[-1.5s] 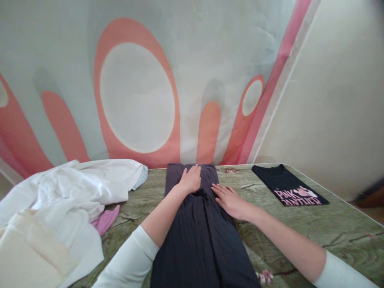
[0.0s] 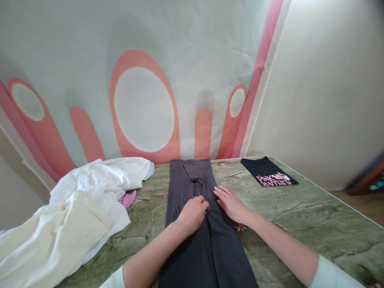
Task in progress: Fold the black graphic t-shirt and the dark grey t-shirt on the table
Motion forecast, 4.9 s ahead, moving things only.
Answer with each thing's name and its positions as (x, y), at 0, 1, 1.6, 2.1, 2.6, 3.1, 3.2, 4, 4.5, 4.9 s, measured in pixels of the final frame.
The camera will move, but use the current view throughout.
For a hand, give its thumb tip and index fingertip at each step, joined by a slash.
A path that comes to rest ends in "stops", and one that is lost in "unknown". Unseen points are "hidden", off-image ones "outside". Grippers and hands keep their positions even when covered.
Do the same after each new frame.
dark grey t-shirt: (203, 226) (198, 224) (199, 227) (198, 230) (203, 232) (203, 234) (203, 233) (203, 232) (202, 231) (202, 229)
left hand: (206, 212)/(208, 212) (197, 185)/(200, 184) (196, 178)/(200, 178) (197, 183)/(201, 180) (208, 194)/(203, 196) (204, 194)/(203, 193) (203, 193)/(203, 190) (200, 180)/(197, 182) (206, 187)/(204, 180) (209, 198)/(203, 185)
right hand: (219, 201)/(215, 192) (211, 225)/(213, 227) (213, 233)/(217, 235) (209, 236)/(214, 239) (219, 222)/(218, 224) (220, 211)/(216, 211) (219, 212)/(217, 213) (218, 215)/(216, 217) (222, 191)/(217, 190) (210, 185)/(213, 177)

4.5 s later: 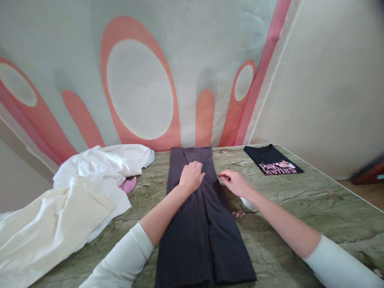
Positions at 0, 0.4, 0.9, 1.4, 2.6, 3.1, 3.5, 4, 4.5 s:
dark grey t-shirt: (200, 216) (201, 214) (200, 215) (201, 218) (200, 206) (200, 206) (199, 203) stops
left hand: (205, 174)/(203, 168) (208, 185)/(203, 172) (208, 186)/(203, 173) (199, 186)/(204, 182) (187, 177)/(184, 169) (205, 194)/(201, 198) (212, 212)/(207, 214) (211, 217)/(211, 210) (214, 226)/(214, 219)
right hand: (222, 179)/(216, 177) (210, 172)/(213, 165) (211, 168)/(210, 160) (212, 178)/(207, 171) (202, 167)/(202, 161) (219, 203)/(218, 204) (226, 203)/(219, 202) (228, 212)/(222, 210) (233, 214)/(224, 213)

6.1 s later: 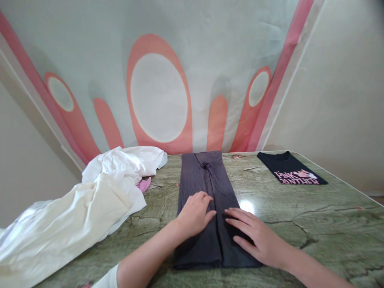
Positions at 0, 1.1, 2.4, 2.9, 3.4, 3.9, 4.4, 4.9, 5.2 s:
dark grey t-shirt: (212, 208) (217, 208) (210, 191) (205, 191) (206, 193) (208, 198) (214, 206) stops
left hand: (217, 215)/(216, 205) (201, 182)/(199, 173) (193, 152)/(193, 153) (186, 154)/(186, 153) (190, 165)/(187, 160) (191, 168)/(188, 161) (191, 166)/(189, 159) (196, 173)/(195, 168) (198, 173)/(196, 167)
right hand: (238, 240)/(227, 224) (252, 230)/(242, 222) (224, 195)/(231, 197) (216, 201)/(220, 203) (222, 204)/(220, 207) (231, 227)/(231, 223) (236, 226)/(239, 223) (237, 223)/(241, 222) (244, 217)/(241, 213)

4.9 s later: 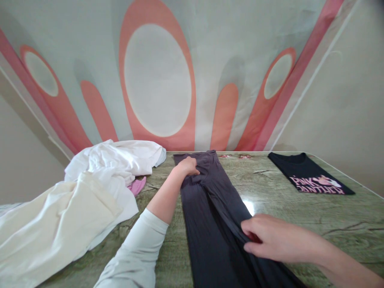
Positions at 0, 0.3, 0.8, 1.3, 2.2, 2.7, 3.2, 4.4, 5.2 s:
dark grey t-shirt: (221, 220) (222, 220) (216, 206) (209, 195) (212, 193) (213, 196) (212, 196) (215, 205) (215, 204)
left hand: (199, 174)/(197, 167) (201, 173)/(199, 167) (205, 167)/(205, 164) (209, 153)/(204, 153) (206, 152)/(204, 149) (203, 152)/(203, 150) (198, 154)/(202, 150) (210, 160)/(209, 154) (193, 165)/(190, 159)
right hand: (252, 245)/(257, 244) (262, 239)/(258, 232) (256, 252)/(258, 265) unknown

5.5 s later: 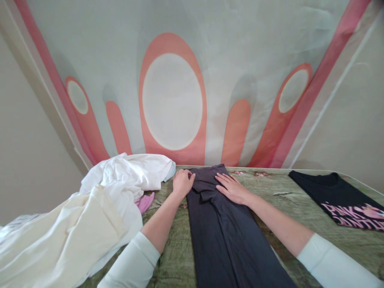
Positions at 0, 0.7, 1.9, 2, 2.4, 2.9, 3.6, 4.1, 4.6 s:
dark grey t-shirt: (229, 230) (231, 233) (224, 221) stops
left hand: (194, 176)/(191, 176) (195, 178)/(194, 172) (218, 195)/(218, 184) (218, 195)/(218, 184) unknown
right hand: (218, 187)/(215, 177) (210, 202)/(207, 201) (225, 167)/(222, 164) (227, 164)/(223, 162) (221, 165)/(219, 166) (221, 166)/(222, 167) (212, 167)/(212, 167) (214, 164)/(214, 165) (215, 174)/(213, 168)

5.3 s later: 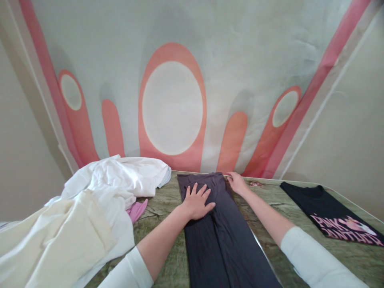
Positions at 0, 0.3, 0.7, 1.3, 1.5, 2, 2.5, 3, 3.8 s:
dark grey t-shirt: (221, 234) (221, 232) (222, 232) (221, 232) (221, 233) (224, 238) (223, 244) (228, 252) outside
right hand: (229, 177)/(226, 174) (224, 173)/(222, 175) (223, 172)/(222, 173) (223, 170)/(223, 172) (223, 171)/(223, 173) (213, 189)/(213, 180) (225, 181)/(226, 175) (236, 199)/(231, 189) outside

